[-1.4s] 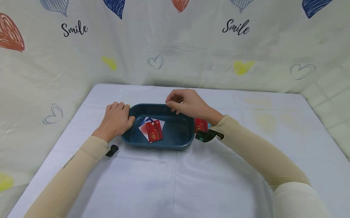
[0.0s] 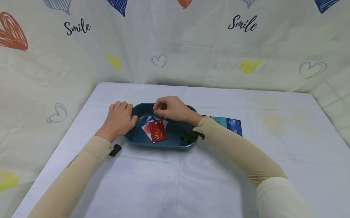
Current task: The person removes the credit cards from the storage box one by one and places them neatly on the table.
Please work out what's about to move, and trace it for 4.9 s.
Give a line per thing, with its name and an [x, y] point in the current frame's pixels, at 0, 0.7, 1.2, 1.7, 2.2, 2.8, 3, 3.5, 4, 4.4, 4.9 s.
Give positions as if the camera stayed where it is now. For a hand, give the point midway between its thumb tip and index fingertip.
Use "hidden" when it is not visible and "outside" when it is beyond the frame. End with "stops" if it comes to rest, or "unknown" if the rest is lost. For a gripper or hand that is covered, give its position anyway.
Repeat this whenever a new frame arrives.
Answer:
right hand: [159, 113] [160, 122] [159, 125] [159, 127] [160, 127] [159, 130] [159, 130] [157, 126] [158, 124] [157, 126] [158, 128]

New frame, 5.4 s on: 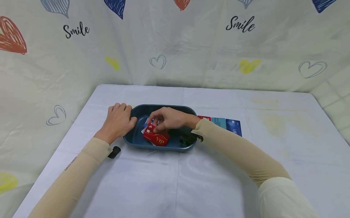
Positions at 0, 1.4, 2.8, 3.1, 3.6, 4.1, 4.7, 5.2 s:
red VIP card: [156, 134] [155, 130] [160, 124] [162, 123] [165, 123] [168, 122] [173, 122] [179, 121]
right hand: [155, 128] [156, 121] [162, 114] [164, 112] unknown

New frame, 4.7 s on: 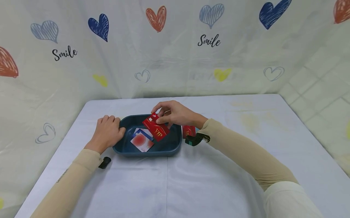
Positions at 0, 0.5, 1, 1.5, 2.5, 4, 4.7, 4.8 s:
red VIP card: [156, 127] [162, 125] [171, 123] [178, 120] [195, 116] [217, 120] [225, 122] [226, 122]
right hand: [159, 117] [165, 116] [174, 113] [182, 111] [201, 108] [224, 113] [233, 114] [234, 115]

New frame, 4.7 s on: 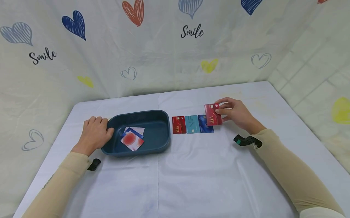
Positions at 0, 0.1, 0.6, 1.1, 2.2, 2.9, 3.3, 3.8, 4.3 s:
red VIP card: [213, 114] [214, 115] [218, 116] [220, 117] [220, 122] stops
right hand: [221, 106] [222, 107] [225, 107] [227, 110] [227, 116] [228, 108] [223, 102] [212, 98] [194, 96]

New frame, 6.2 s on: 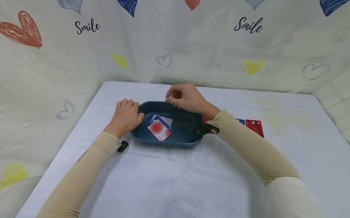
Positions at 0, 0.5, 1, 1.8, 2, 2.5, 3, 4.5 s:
right hand: [171, 100] [161, 106] [159, 114] [161, 128] [162, 130] [162, 130] [160, 128] [163, 123]

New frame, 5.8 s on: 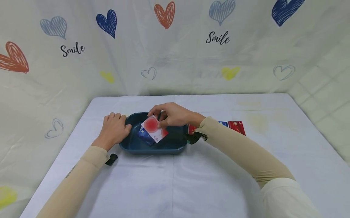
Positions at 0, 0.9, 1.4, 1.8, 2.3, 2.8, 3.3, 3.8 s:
white card with red circles: [154, 129] [170, 122] [179, 118] [190, 116] [202, 115] [214, 115] [225, 116] [235, 117]
right hand: [157, 122] [173, 115] [184, 112] [194, 110] [207, 109] [220, 110] [231, 111] [242, 111]

